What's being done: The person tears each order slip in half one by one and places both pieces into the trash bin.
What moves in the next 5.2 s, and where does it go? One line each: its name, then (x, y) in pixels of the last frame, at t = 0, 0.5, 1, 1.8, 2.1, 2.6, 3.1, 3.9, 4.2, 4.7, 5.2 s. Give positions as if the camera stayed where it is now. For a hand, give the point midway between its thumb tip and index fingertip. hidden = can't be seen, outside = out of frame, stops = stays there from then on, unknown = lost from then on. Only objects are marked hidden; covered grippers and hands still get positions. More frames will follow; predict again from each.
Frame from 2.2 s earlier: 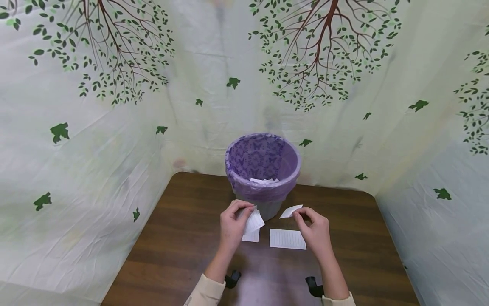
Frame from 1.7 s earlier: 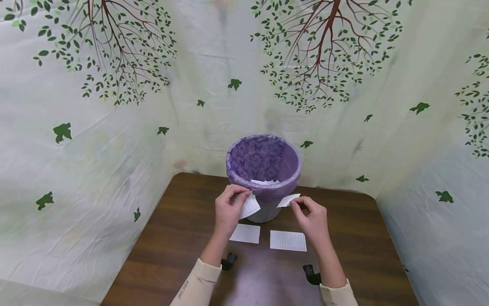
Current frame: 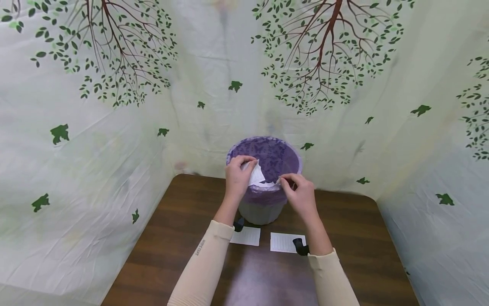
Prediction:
left hand: (249, 160) (250, 158) (244, 165) (234, 196) (234, 203) (233, 211) (233, 217) (235, 223) (235, 222) (234, 222) (237, 225)
right hand: (273, 179) (274, 181) (277, 187) (271, 202) (267, 208) (263, 213) (259, 220) (255, 225) (254, 226) (250, 227) (248, 229)

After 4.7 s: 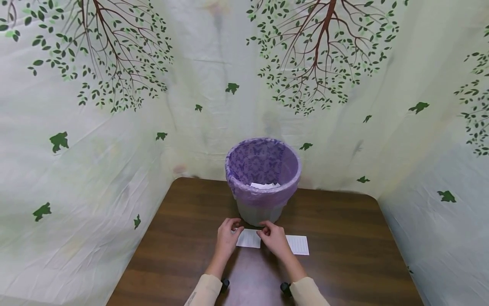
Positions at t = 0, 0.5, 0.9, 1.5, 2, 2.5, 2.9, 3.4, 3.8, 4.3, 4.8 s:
white order slip: (248, 239) (248, 239) (248, 239) (248, 239) (249, 241) (253, 248) (254, 251) (256, 248) (260, 244) (263, 240) (267, 241)
left hand: (235, 224) (237, 226) (238, 227) (236, 232) (238, 236) (243, 239) (246, 242) (248, 238) (252, 234) (256, 232) (260, 230)
right hand: (251, 228) (249, 230) (248, 231) (246, 233) (246, 234) (246, 239) (248, 241) (252, 238) (256, 234) (260, 232) (264, 231)

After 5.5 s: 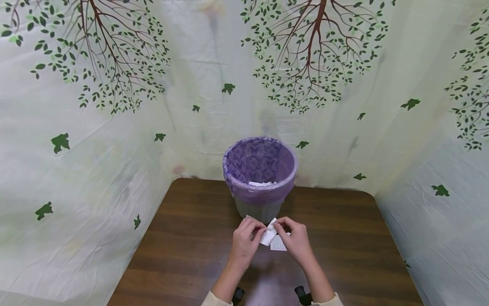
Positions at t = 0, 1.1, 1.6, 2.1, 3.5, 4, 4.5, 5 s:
white order slip: (267, 233) (271, 224) (267, 223) (258, 225) (252, 176) (247, 172) hidden hidden
torn white paper slip half: hidden hidden (285, 219) (296, 215) (278, 185) (272, 178) (272, 176) hidden
left hand: (259, 228) (263, 233) (262, 236) (257, 235) (247, 188) (243, 178) (244, 178) (247, 184)
right hand: (267, 225) (281, 215) (288, 212) (299, 210) (281, 178) (277, 172) (277, 170) (278, 175)

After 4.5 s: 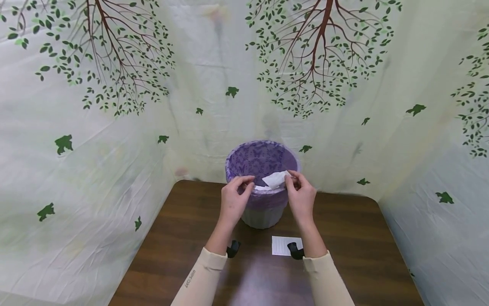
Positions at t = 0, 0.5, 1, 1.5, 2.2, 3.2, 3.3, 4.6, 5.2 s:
left hand: (247, 181) (250, 187) (260, 197) (269, 210) (273, 222) (277, 232) (278, 233) (281, 236) (280, 238)
right hand: (280, 174) (281, 179) (286, 186) (289, 201) (290, 220) (291, 233) (291, 233) (287, 237) (287, 241)

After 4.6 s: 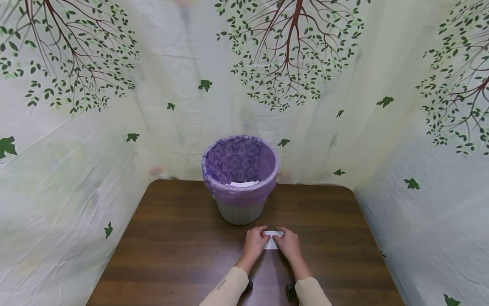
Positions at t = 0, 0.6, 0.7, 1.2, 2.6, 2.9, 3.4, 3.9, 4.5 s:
white order slip: (272, 240) (271, 240) (271, 242) (269, 244) (258, 229) (258, 228) stops
left hand: (261, 231) (261, 233) (261, 234) (260, 236) (251, 221) (251, 221) (249, 221) stops
right hand: (268, 232) (267, 236) (267, 236) (265, 238) (255, 222) (254, 221) (253, 220) (252, 217) (250, 217)

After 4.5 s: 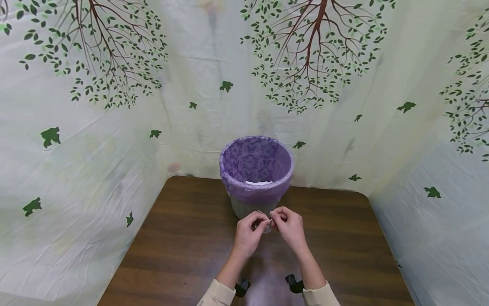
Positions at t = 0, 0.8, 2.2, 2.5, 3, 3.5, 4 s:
white order slip: (270, 224) (270, 217) (262, 205) (258, 192) (252, 171) (248, 169) (252, 175)
torn white paper slip half: hidden hidden (282, 202) (280, 192) (272, 174) (267, 178) hidden
left hand: (263, 221) (263, 222) (255, 212) (252, 201) (247, 180) (245, 174) (246, 170)
right hand: (264, 215) (270, 211) (281, 200) (280, 191) (270, 175) (265, 175) (266, 174)

